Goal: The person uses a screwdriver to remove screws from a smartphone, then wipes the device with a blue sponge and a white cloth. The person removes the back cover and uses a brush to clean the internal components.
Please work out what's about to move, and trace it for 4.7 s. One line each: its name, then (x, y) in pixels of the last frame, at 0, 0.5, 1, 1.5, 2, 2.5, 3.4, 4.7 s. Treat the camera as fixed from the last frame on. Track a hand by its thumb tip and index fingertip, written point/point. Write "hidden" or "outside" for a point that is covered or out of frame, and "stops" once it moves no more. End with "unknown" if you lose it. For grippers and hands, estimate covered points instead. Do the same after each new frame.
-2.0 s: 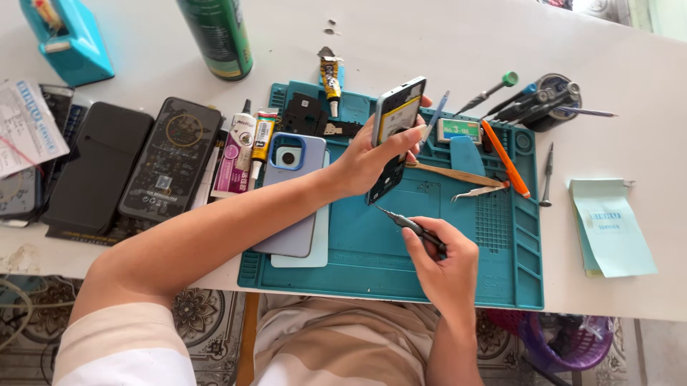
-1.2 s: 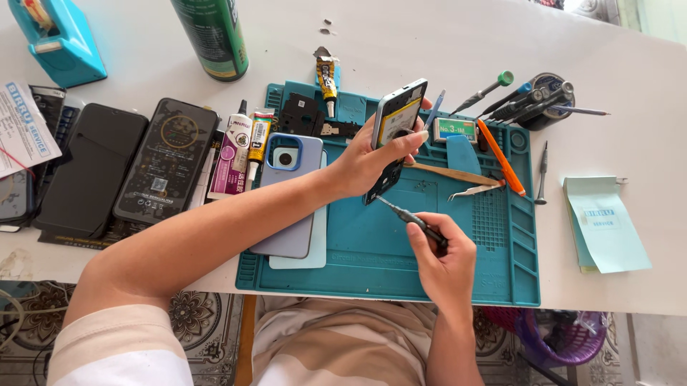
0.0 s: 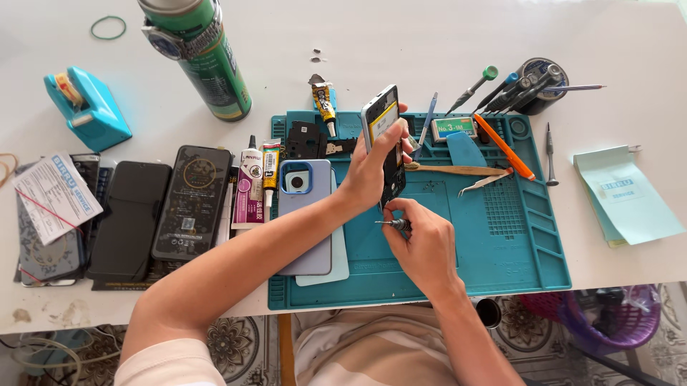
opened smartphone with exposed battery: (386, 145) (394, 151) (385, 147) (387, 150) (394, 151) (398, 142) (404, 137) (403, 136)
dark precision screwdriver: (397, 224) (387, 224) (449, 218) (446, 173) (449, 157) (448, 187) (454, 186) (460, 180)
left hand: (397, 123)/(408, 104) (407, 143)/(418, 115) (395, 125)/(406, 106) (395, 122)/(407, 107) (388, 116)/(413, 108) (358, 90)/(424, 93) (362, 88)/(422, 99) (365, 88)/(420, 100)
right hand: (386, 222)/(390, 208) (383, 227)/(392, 215) (439, 220)/(447, 209) (442, 183)/(442, 177) (446, 170)/(444, 151) (435, 198)/(432, 181) (445, 204)/(458, 158) (456, 191)/(464, 162)

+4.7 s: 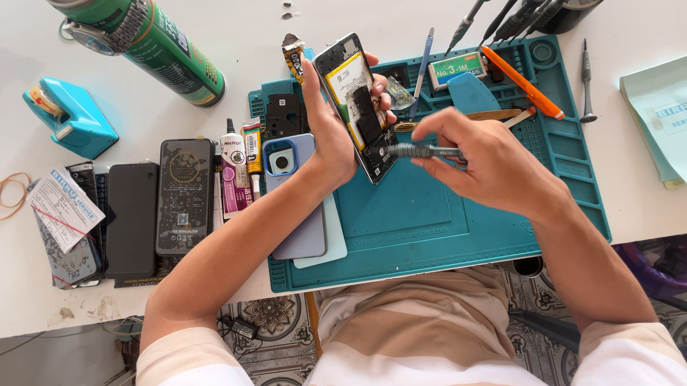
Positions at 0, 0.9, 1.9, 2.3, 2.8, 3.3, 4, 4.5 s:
opened smartphone with exposed battery: (356, 108) (374, 127) (383, 132) (382, 130) (382, 131) (389, 138) (391, 139) (396, 142)
dark precision screwdriver: (421, 151) (461, 134) (490, 120) (492, 125) (485, 131) (468, 137) (475, 134) (473, 134)
left hand: (300, 62)/(372, 63) (327, 65)/(407, 84) (341, 70)/(422, 91) (339, 68)/(419, 91) (339, 64)/(419, 89) (352, 69)/(433, 102) (360, 67)/(437, 102) (363, 71)/(442, 105)
right hand: (418, 163)/(423, 130) (452, 146)/(466, 136) (484, 130)/(500, 119) (481, 135)/(497, 121) (474, 143)/(489, 130) (456, 148)/(471, 139) (465, 142)/(483, 134) (464, 136)/(483, 137)

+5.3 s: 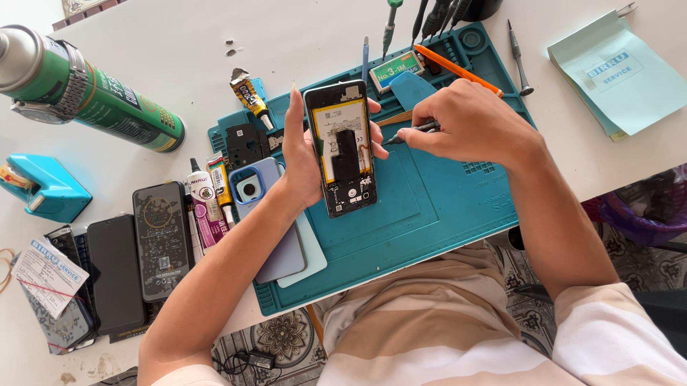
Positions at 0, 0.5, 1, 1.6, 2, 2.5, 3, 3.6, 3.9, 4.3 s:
opened smartphone with exposed battery: (341, 148) (344, 145) (343, 144) (345, 144) (347, 143) (347, 144) (348, 144) (336, 134) (325, 122) (326, 123)
dark precision screwdriver: (419, 130) (428, 127) (418, 129) (422, 127) (418, 128) (421, 133) (420, 130) (439, 122) (445, 117) (445, 102)
left hand: (290, 92)/(377, 107) (298, 88)/(376, 103) (298, 90)/(375, 102) (302, 90)/(377, 102) (302, 90)/(380, 100) (307, 91)/(381, 101) (308, 91)/(380, 103) (286, 87)/(358, 87) (241, 88)/(340, 64) (241, 89)/(343, 64)
right hand: (407, 137)/(425, 131) (417, 135)/(429, 126) (413, 129)/(441, 136) (416, 123)/(437, 126) (413, 123)/(435, 130) (416, 133)/(448, 136) (417, 129)/(445, 132) (432, 124)/(447, 112) (439, 127)/(455, 113) (450, 114)/(458, 90)

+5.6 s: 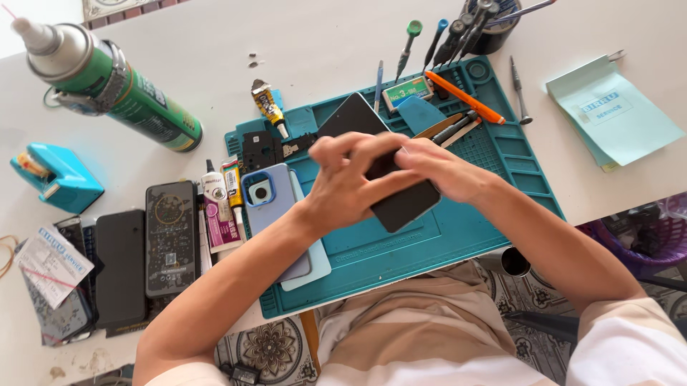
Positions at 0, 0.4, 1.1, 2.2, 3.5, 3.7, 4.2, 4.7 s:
opened smartphone with exposed battery: (376, 163) (387, 119) (323, 161) (333, 152) (309, 145) (310, 143) (318, 131) (339, 121)
flat blue plastic pry card: (421, 115) (421, 115) (421, 115) (432, 75) (416, 135) (425, 108) (387, 74) (395, 94)
wooden toothbrush: (438, 128) (438, 128) (438, 128) (438, 128) (377, 148) (387, 116) (405, 122) hidden
left hand: (397, 191)/(417, 171) (371, 152)/(322, 91) (290, 119)/(329, 121) (310, 101)/(347, 114) (270, 91)/(311, 116) (270, 89)/(311, 114) (282, 78)/(319, 101) (328, 79)/(344, 84)
right hand: (404, 147)/(381, 163) (418, 117)/(383, 131) (375, 164)/(399, 166) (405, 80)/(421, 77) (410, 145)/(401, 138) (419, 119)/(414, 115) (371, 75)/(356, 44) (370, 108)/(376, 63)

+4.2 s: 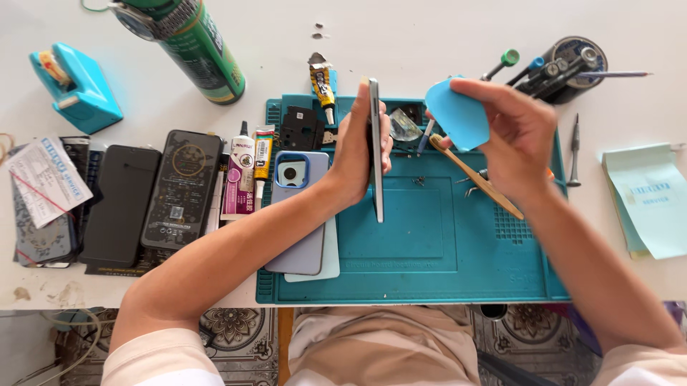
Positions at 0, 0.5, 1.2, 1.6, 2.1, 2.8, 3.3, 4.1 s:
opened smartphone with exposed battery: (376, 150) (400, 146) (401, 159) (406, 169) (408, 169) (409, 165) (417, 164) (425, 162)
flat blue plastic pry card: (457, 114) (451, 133) (468, 138) (471, 131) (464, 138) (470, 140) (485, 136) (485, 137)
left hand: (361, 88)/(385, 120) (406, 105)/(415, 111) (415, 108)/(421, 132) (425, 120)/(421, 155) (427, 122)/(429, 149) (424, 125)/(433, 136) (434, 138)/(435, 132) (443, 157)/(432, 129)
right hand: (460, 121)/(455, 85) (443, 149)/(463, 107) (453, 140)/(461, 134) (456, 135)/(460, 132) (446, 143)/(453, 145) (458, 136)/(454, 141) (468, 131)/(468, 140) (470, 135)/(468, 144)

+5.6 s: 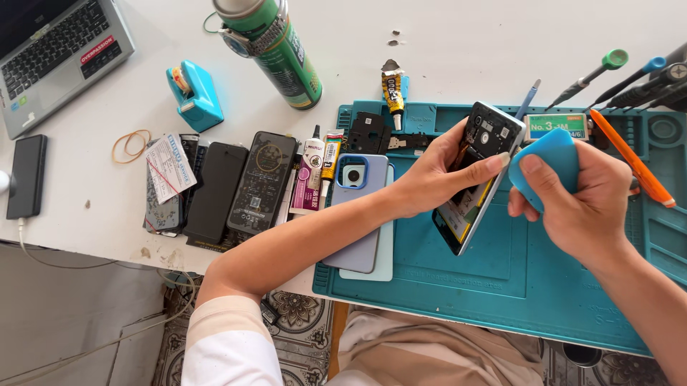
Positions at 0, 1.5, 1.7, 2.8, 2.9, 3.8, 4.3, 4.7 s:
flat blue plastic pry card: (546, 168) (565, 157) (572, 157) (556, 164) (554, 165) (535, 178) (552, 174) (552, 175)
left hand: (494, 165)/(501, 137) (504, 173)/(504, 145) (505, 178)/(505, 144) (498, 170)/(505, 142) (497, 170)/(505, 141) (487, 156)/(497, 133) (498, 168)/(498, 134) (502, 167)/(501, 139)
right hand: (528, 159)/(523, 172) (543, 152)/(544, 171) (550, 151)/(552, 172) (534, 158)/(538, 175) (534, 160)/(536, 176) (516, 173)/(513, 190) (531, 171)/(532, 188) (529, 168)/(531, 186)

